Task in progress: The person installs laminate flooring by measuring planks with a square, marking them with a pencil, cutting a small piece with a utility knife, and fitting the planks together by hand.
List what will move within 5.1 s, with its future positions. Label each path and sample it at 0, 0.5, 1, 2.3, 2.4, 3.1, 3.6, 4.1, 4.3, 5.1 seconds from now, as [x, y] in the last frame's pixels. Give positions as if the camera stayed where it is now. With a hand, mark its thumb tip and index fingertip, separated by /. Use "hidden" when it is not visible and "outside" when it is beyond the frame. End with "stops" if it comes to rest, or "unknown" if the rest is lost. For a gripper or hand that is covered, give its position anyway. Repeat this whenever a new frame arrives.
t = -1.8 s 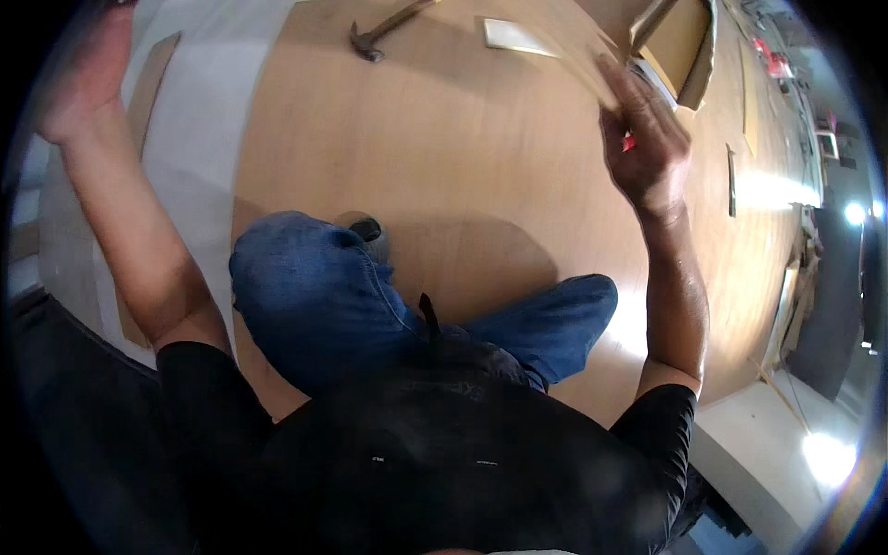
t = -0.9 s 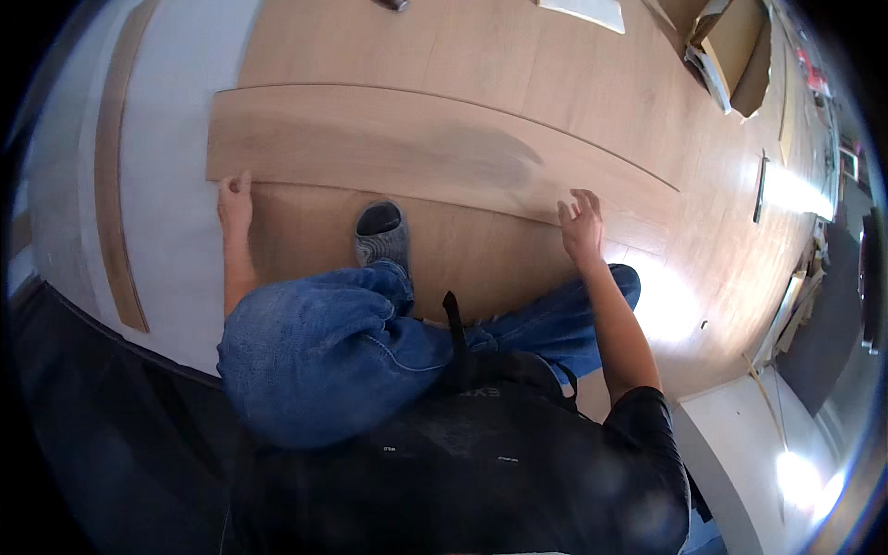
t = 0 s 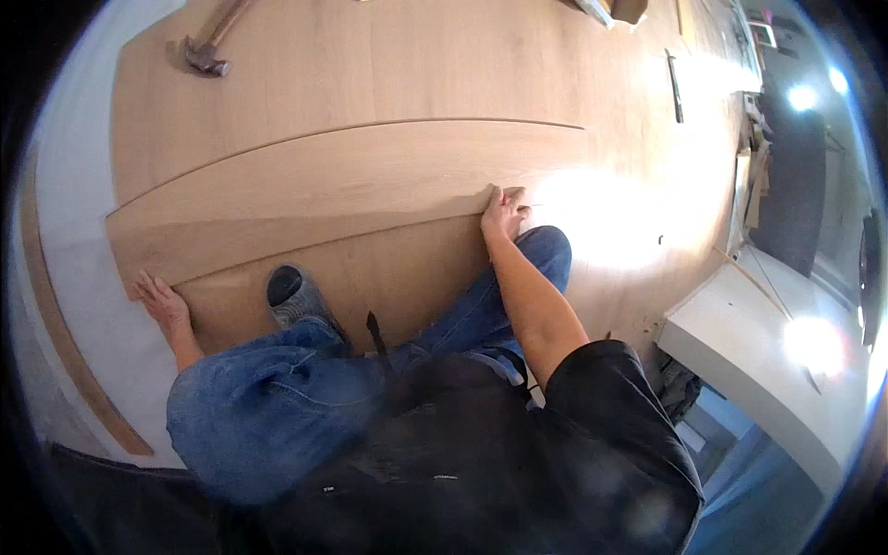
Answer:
light oak laminate plank: [375, 178] [321, 190] [329, 190] [331, 195] [312, 203] [253, 220] [221, 225] [211, 224] [210, 226] [220, 219]
red pencil: hidden hidden hidden hidden hidden [298, 120] [156, 151] [151, 168] [150, 173] [220, 112]
left hand: [157, 279]/[141, 271] [163, 276]/[143, 270] [161, 279]/[143, 272] [164, 278]/[147, 267] [162, 279]/[143, 271] [172, 274]/[150, 267] [177, 271]/[155, 263] [177, 272]/[154, 263] [176, 272]/[154, 264] [167, 271]/[143, 274]
right hand: [500, 188]/[526, 191] [505, 190]/[532, 191] [505, 195]/[531, 194] [501, 215]/[520, 197] [505, 206]/[529, 199] [255, 130]/[255, 107] [113, 172]/[126, 177] [125, 192]/[129, 183] [126, 195]/[130, 189] [192, 154]/[185, 130]

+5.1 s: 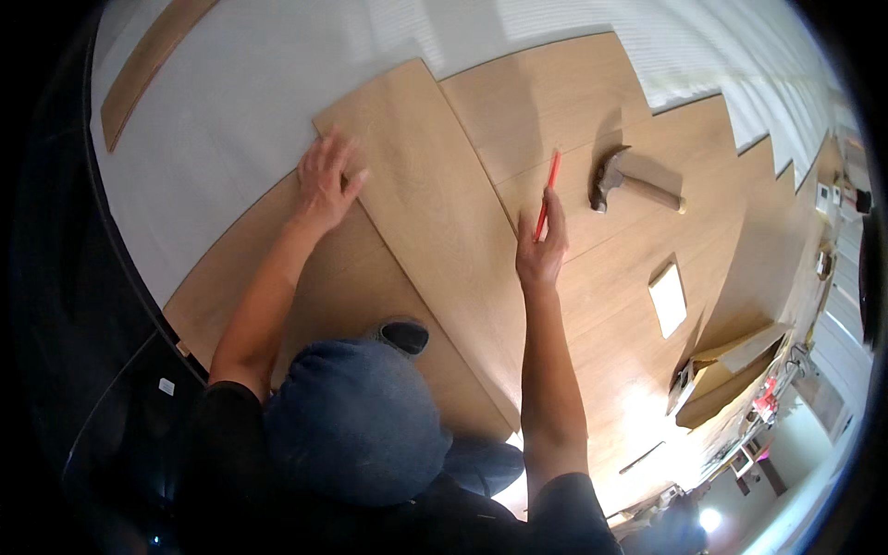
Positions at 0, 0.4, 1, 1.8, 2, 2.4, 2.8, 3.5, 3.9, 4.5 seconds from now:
light oak laminate plank: [444, 236] [454, 286] outside [223, 173] [239, 167] [240, 174] [244, 169] [217, 194] [200, 204] [203, 200]
red pencil: [547, 197] [566, 259] hidden hidden hidden hidden hidden hidden hidden hidden
left hand: [357, 167]/[344, 130] [308, 106]/[311, 112] outside [160, 107]/[169, 116] [185, 113]/[191, 122] [208, 125]/[213, 138] [215, 119]/[223, 128] [188, 185]/[180, 184] [169, 188]/[161, 188] [165, 177]/[167, 185]
right hand: [523, 210]/[544, 189] [544, 354]/[573, 338] [769, 544]/[768, 488] [553, 111]/[536, 98] [497, 102]/[481, 106] [397, 97]/[412, 113] [385, 88]/[401, 116] [292, 82]/[289, 60] [272, 89]/[279, 75] [284, 84]/[286, 66]

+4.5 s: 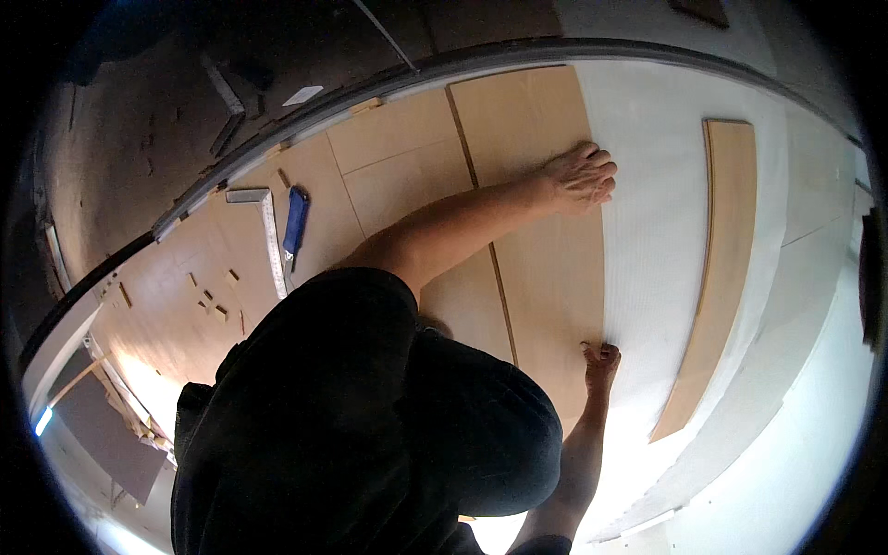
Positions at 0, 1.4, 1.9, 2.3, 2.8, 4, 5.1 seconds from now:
light oak laminate plank: [545, 243] [509, 278] [505, 278] [495, 213] stops
light oak laminate plank: [727, 264] [727, 264] [727, 264] [712, 293] [705, 295] outside [597, 221]
left hand: [605, 203]/[595, 186] [552, 229]/[582, 220] [511, 259]/[537, 251] [503, 262]/[533, 258] [502, 258]/[531, 253] [462, 347]/[475, 338] [555, 139]/[538, 148]
right hand: [585, 346]/[596, 348] [562, 335]/[585, 338] [564, 343]/[585, 346] [684, 346]/[670, 335] [668, 351]/[662, 346] outside [638, 315]/[630, 332]

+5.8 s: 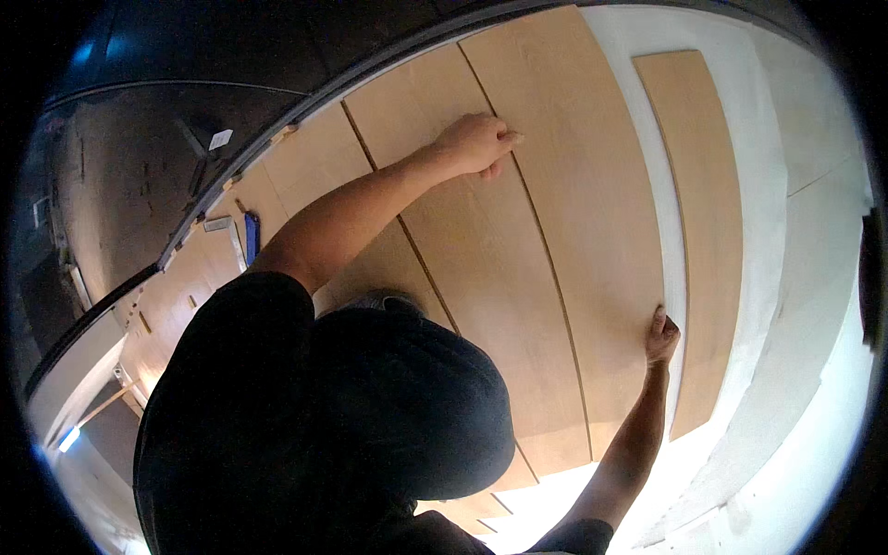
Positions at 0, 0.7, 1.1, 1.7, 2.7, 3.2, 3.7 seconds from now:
light oak laminate plank: [594, 222] [600, 225] [597, 228] [595, 219] [590, 223] [558, 223] [589, 219]
left hand: [518, 139]/[496, 155] [519, 138]/[502, 155] [521, 146]/[501, 154] [497, 184]/[511, 142] [489, 186]/[513, 156] [460, 166]/[486, 139] [441, 155]/[468, 129]
right hand: [660, 307]/[656, 327] [662, 311]/[656, 326] [649, 312]/[656, 311] [651, 317]/[662, 318] [648, 317]/[662, 321] [642, 306]/[661, 305] [538, 401]/[561, 397]

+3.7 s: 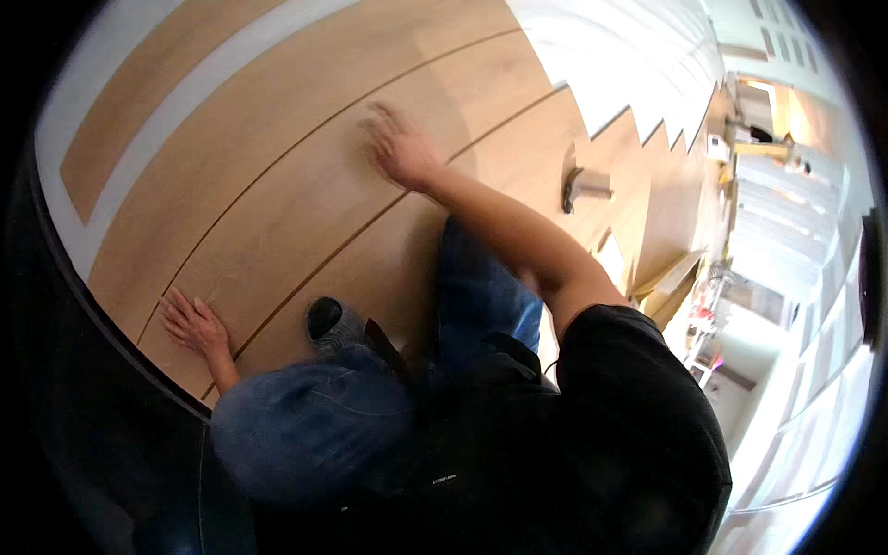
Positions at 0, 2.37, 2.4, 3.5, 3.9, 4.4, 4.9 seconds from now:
light oak laminate plank: [264, 111] [264, 111] [264, 111] [418, 120] [404, 113] [441, 170] [441, 170]
red pencil: hidden [585, 292] [587, 289] hidden hidden [556, 207] [553, 222]
metal try square: hidden [294, 346] [328, 303] [471, 168] [477, 165] [467, 145] [490, 186]
left hand: [197, 301]/[173, 290] [271, 389]/[240, 387] [283, 345]/[249, 339] [447, 178]/[448, 158] [452, 174]/[450, 155] [439, 145]/[432, 129] [436, 143]/[430, 126]
right hand: [377, 147]/[373, 120] [581, 288]/[575, 286] [581, 283]/[576, 278] [521, 70]/[530, 65] [530, 47]/[535, 42] [539, 208]/[541, 198] [540, 224]/[541, 213]

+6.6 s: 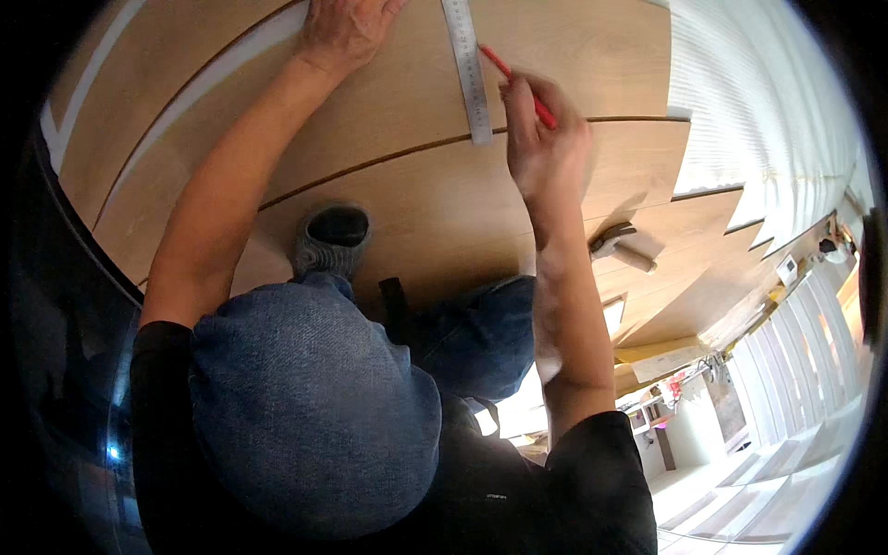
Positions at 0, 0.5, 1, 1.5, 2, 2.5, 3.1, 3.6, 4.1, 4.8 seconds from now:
light oak laminate plank: [187, 35] [187, 35] [187, 35] outside [207, 1] [223, 7] [211, 0] [208, 1] outside outside
red pencil: [518, 86] [529, 178] [684, 64] outside [708, 5] [694, 9] [702, 10] [703, 9] [699, 7] outside
metal try square: [459, 35] [468, 54] [426, 76] [408, 102] stops
left hand: outside outside [373, 68]/[374, 41] [253, 31]/[236, 4] outside outside outside outside outside outside
right hand: [521, 86]/[517, 81] [538, 177]/[532, 170] [659, 47]/[668, 41] outside outside outside outside outside outside outside

